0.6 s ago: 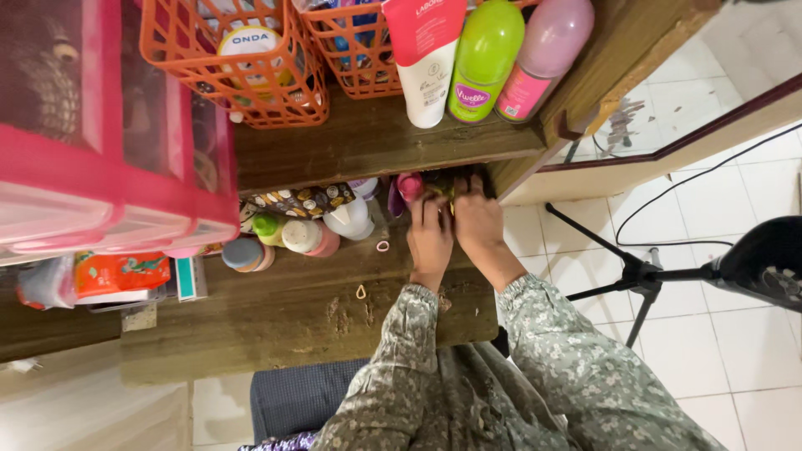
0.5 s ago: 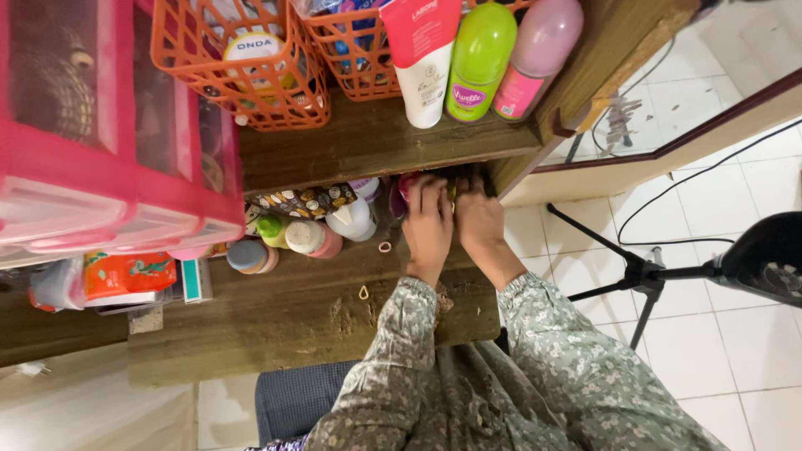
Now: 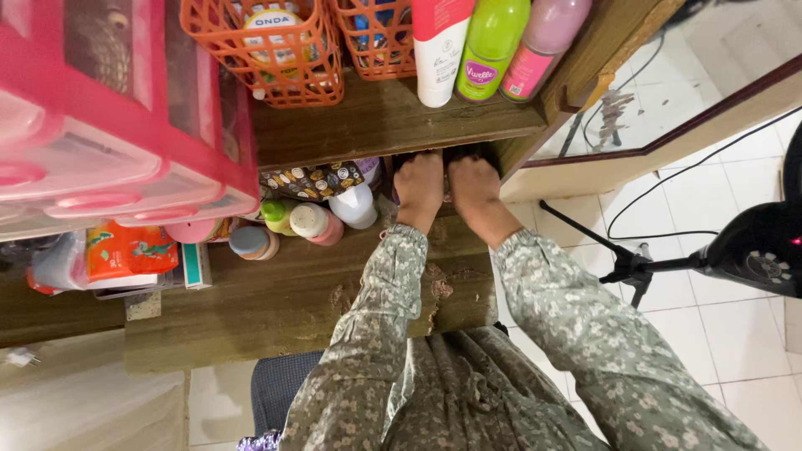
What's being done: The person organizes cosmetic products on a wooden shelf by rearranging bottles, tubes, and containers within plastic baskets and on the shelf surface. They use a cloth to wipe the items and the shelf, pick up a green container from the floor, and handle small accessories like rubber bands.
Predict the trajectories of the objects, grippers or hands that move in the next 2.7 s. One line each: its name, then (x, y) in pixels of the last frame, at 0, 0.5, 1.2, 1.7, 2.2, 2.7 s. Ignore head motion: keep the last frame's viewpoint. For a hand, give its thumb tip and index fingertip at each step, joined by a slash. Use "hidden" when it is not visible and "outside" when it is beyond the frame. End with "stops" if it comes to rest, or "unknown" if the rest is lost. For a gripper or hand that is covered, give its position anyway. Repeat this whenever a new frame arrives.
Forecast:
pink cloth: hidden hidden (419, 244) (422, 229) (587, 274) outside
left hand: (432, 166)/(432, 169) (427, 174)/(429, 165) (417, 187)/(415, 148) (420, 186)/(396, 160) (564, 261)/(571, 248) outside
right hand: (460, 179)/(458, 180) (459, 165)/(457, 159) (412, 226)/(416, 205) (419, 212)/(415, 209) (615, 288)/(603, 267) outside

